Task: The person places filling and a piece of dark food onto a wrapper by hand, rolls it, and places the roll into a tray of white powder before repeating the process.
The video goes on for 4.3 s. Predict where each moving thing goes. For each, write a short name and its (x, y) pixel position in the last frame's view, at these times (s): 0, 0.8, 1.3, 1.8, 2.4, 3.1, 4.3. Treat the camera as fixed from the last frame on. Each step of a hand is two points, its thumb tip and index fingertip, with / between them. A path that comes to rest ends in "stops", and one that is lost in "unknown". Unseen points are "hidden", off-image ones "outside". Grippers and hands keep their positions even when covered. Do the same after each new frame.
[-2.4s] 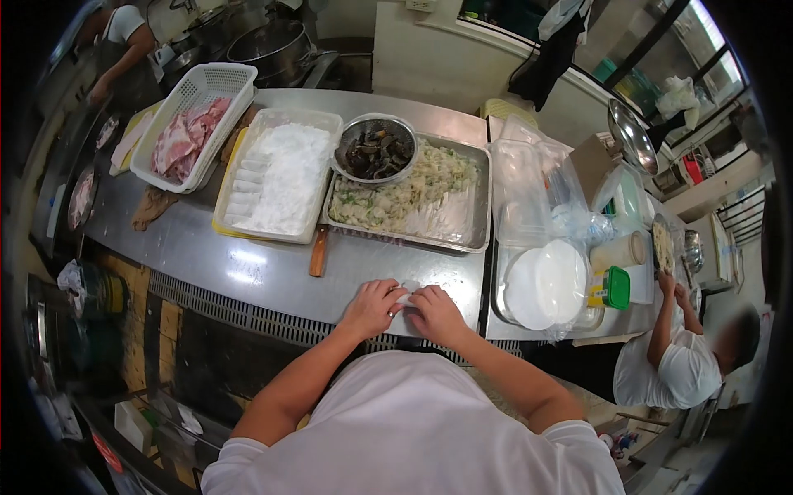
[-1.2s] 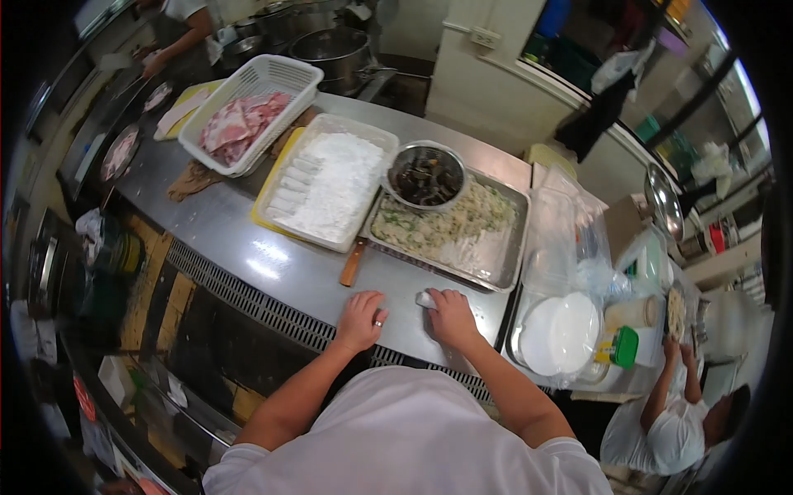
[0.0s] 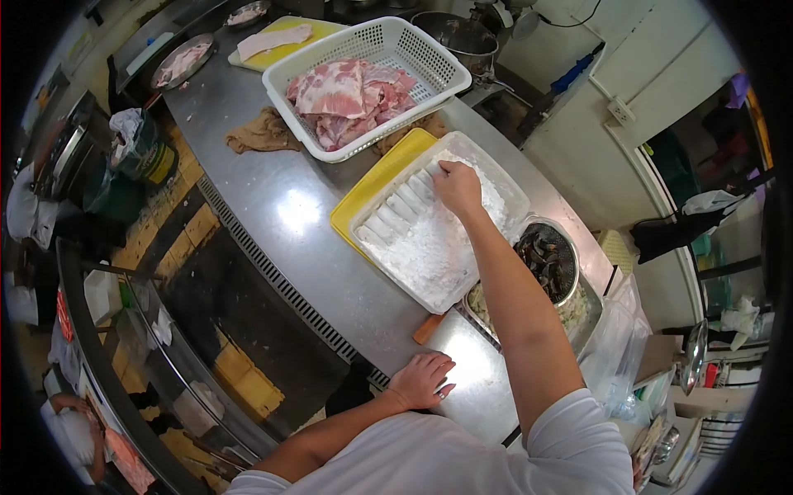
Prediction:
round white wrapper: (562, 438) (562, 438) (562, 438) (562, 438) (564, 438) (558, 440) (478, 372)
left hand: (452, 385)/(453, 364) (449, 387)/(453, 368) (478, 409)/(490, 395) (476, 409)/(490, 399) (521, 463)/(548, 451) (548, 435)/(569, 425) (452, 396)/(464, 381)
right hand: (441, 176)/(439, 166) (481, 325)/(491, 302) (525, 444)/(534, 437) (534, 460)/(540, 457) (544, 454)/(546, 465) (541, 468)/(551, 470) (481, 405)/(490, 407)

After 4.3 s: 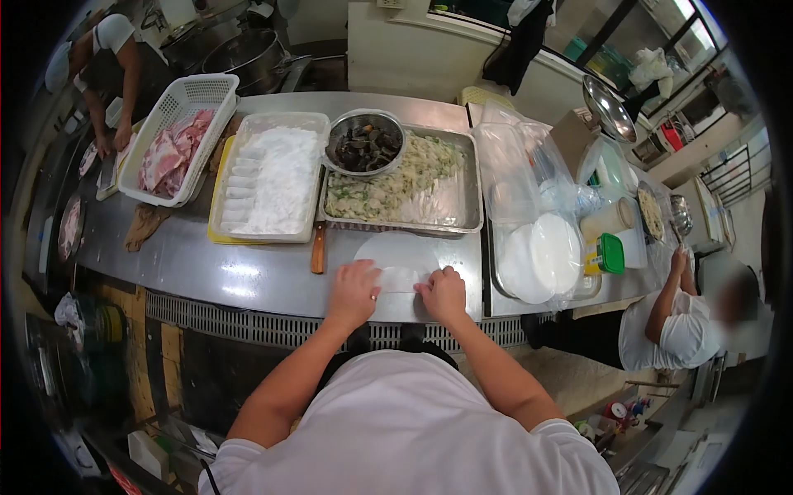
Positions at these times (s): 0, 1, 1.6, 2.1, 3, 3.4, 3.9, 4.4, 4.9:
portion of green-flecked filling: hidden hidden hidden (407, 214) (397, 236) (392, 286) stops
right hand: (419, 287)/(430, 283) (453, 199)/(455, 181) (431, 186)/(425, 176) (410, 215)/(404, 211) (401, 235)/(395, 239) (396, 286)/(390, 282) (407, 282)/(403, 278) stops

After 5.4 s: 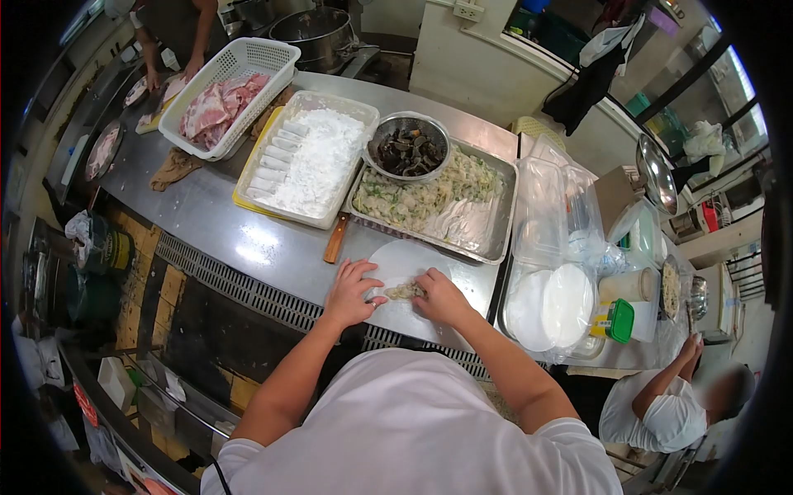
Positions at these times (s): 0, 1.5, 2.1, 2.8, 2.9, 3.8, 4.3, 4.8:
piece of dark food: hidden hidden hidden (412, 127) (413, 123) (405, 292) (410, 291) (412, 291)
left hand: (384, 302)/(380, 288) (377, 293)/(377, 278) (377, 292)/(377, 279) (377, 292)/(377, 279) (377, 292)/(377, 279) (377, 294)/(378, 278) (375, 275)/(369, 263) (383, 294)/(370, 289)
right hand: (417, 300)/(416, 287) (432, 151)/(432, 141) (409, 136)/(404, 133) (416, 129)/(417, 126) (416, 126)/(415, 120) (414, 293)/(411, 288) (442, 284)/(451, 278) (436, 297)/(440, 298)

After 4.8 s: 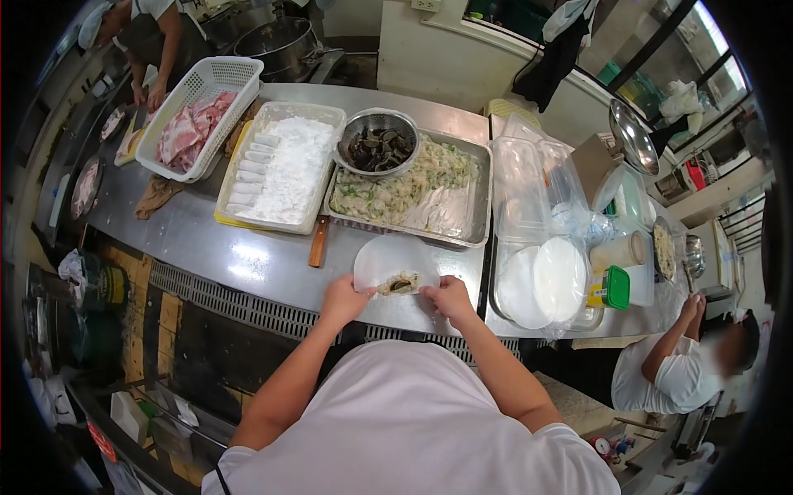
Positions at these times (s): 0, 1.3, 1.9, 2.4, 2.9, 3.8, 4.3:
round white wrapper: (395, 266) (396, 279) (395, 284) (392, 300) (393, 292) stops
left hand: (372, 291)/(358, 287) (387, 312)/(394, 280) (382, 327)/(391, 285) (378, 330)/(388, 307) (389, 303)/(387, 300) (387, 294)/(391, 281) (387, 301)/(394, 283)
right hand: (424, 287)/(429, 288) (401, 307)/(401, 303) (398, 313)/(396, 306) (400, 333)/(395, 311) (401, 307)/(400, 293) (398, 298)/(399, 287) (426, 263)/(430, 237)

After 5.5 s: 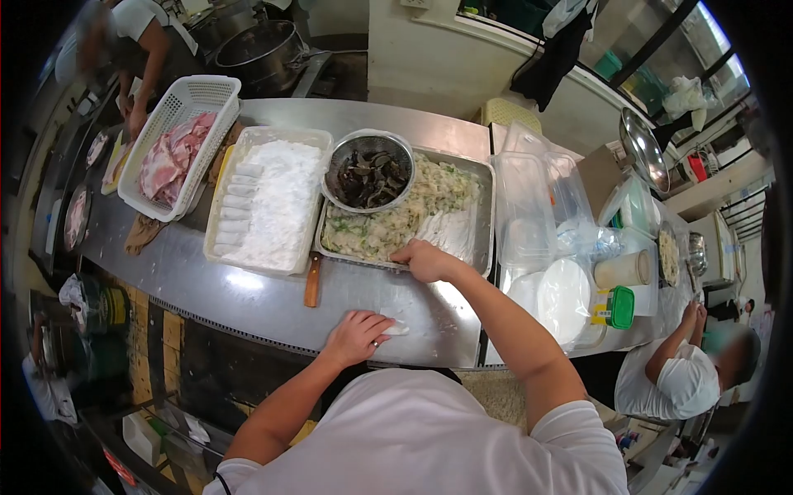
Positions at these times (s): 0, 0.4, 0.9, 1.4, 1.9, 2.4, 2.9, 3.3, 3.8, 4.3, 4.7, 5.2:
round white wrapper: (394, 327) (395, 327) (395, 327) (396, 326) (396, 325) (389, 321) (385, 308) (373, 297) (265, 155) (257, 153) hidden hidden
left hand: (387, 339)/(392, 322) (387, 339)/(391, 324) (388, 340)/(391, 326) (387, 340)/(390, 326) (387, 339)/(390, 326) (387, 331)/(389, 316) (377, 317)/(372, 297) (358, 323)/(349, 304) (358, 323)/(348, 304) (357, 325)/(349, 305) (354, 329)/(353, 316) (464, 408)/(470, 402)
right hand: (411, 263)/(392, 259) (421, 266)/(401, 257) (428, 267)/(412, 264) (416, 305)/(397, 292) (436, 324)/(413, 307) (398, 333)/(395, 319) (393, 324)/(390, 299) (368, 310)/(369, 279) (258, 164)/(259, 154) (249, 159)/(246, 153) (363, 321)/(363, 309) (470, 441)/(477, 429)

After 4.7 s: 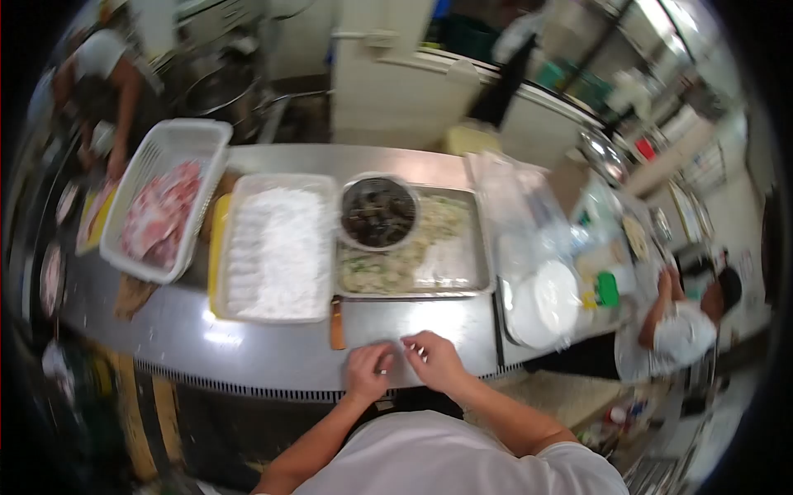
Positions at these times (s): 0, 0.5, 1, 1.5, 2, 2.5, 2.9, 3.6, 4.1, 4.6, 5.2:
round white wrapper: (530, 312) (530, 312) (530, 312) (530, 312) (530, 312) (529, 313) (488, 324) (415, 329) stops
left hand: (390, 361)/(387, 348) (507, 402)/(511, 396) (530, 445)/(533, 437) (483, 414)/(486, 405) (433, 374)/(435, 363) (445, 358)/(441, 344) (469, 359)/(482, 334) (399, 364)/(393, 354) (420, 385)/(418, 355) (405, 356)/(405, 346) (404, 356)/(404, 345)
right hand: (405, 349)/(402, 339) (523, 427)/(526, 415) (541, 469)/(543, 459) (501, 446)/(504, 433) (457, 399)/(458, 385) (534, 350)/(538, 336) (491, 360)/(491, 355) (439, 357)/(447, 355) (436, 369)/(438, 348) (475, 287)/(477, 266) (452, 250)/(445, 239)

